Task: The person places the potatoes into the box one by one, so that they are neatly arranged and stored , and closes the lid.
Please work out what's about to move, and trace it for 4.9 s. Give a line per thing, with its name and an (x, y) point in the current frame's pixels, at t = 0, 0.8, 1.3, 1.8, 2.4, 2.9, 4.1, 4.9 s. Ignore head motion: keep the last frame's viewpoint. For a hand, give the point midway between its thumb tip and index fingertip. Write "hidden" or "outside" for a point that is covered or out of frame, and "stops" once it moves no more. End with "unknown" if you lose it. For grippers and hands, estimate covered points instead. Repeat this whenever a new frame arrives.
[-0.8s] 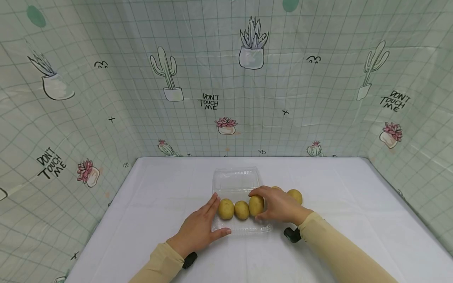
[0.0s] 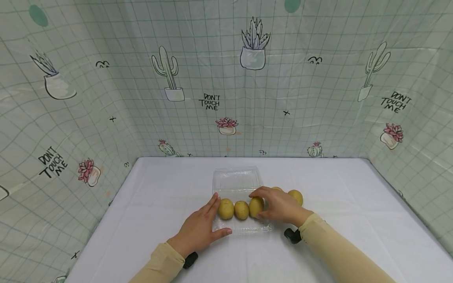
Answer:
right hand: (254, 205) (255, 204) (253, 204) (254, 204) (287, 199) (304, 198) (295, 197) (295, 198)

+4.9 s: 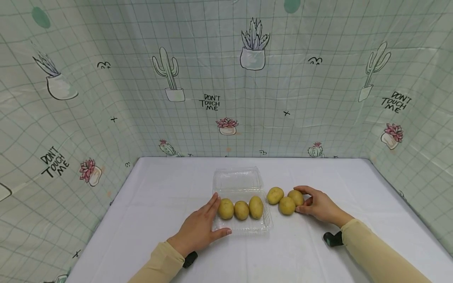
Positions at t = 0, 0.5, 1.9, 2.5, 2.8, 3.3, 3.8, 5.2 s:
oval yellow potato: (296, 198) (299, 197) (283, 190) (254, 200) (242, 208) (233, 214) (230, 215) (227, 223)
right hand: (295, 198) (298, 197) (283, 190) (255, 200) (243, 207) (234, 214) (232, 214) (233, 218)

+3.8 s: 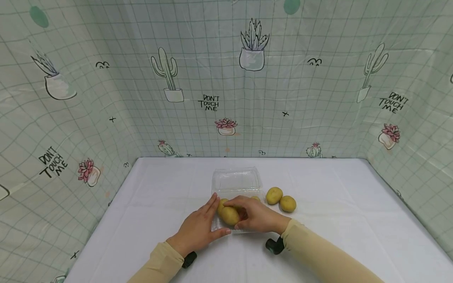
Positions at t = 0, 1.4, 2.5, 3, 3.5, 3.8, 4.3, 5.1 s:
right hand: (231, 215) (232, 218) (237, 215) (256, 200) (286, 195) (293, 197) (286, 202) (286, 203)

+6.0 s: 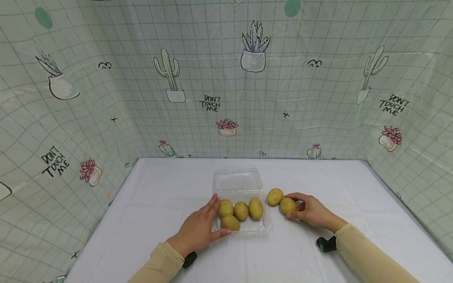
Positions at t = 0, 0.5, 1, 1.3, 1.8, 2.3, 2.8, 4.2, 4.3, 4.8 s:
round yellow potato: (287, 206) (289, 205) (288, 202) (283, 200) (270, 200) (258, 206) (248, 213) (244, 220) stops
right hand: (286, 205) (288, 204) (287, 202) (281, 200) (269, 200) (257, 205) (248, 212) (244, 218) stops

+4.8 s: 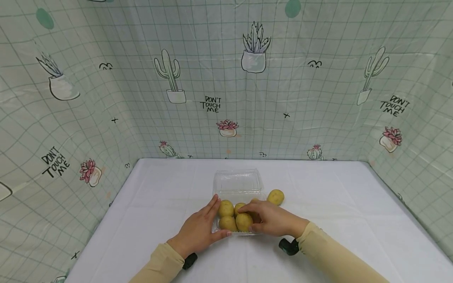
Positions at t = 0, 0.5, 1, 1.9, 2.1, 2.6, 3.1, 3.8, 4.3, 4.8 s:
right hand: (245, 219) (245, 219) (247, 217) (263, 206) (269, 202) (282, 196) (282, 193) (273, 196) stops

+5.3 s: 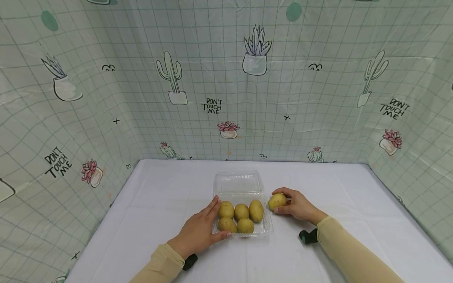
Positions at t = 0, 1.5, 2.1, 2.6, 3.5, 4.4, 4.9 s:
oval yellow potato: (277, 202) (277, 200) (269, 205) (266, 209) (262, 216) (261, 221) (261, 222)
right hand: (274, 201) (274, 200) (266, 205) (263, 210) (260, 217) stops

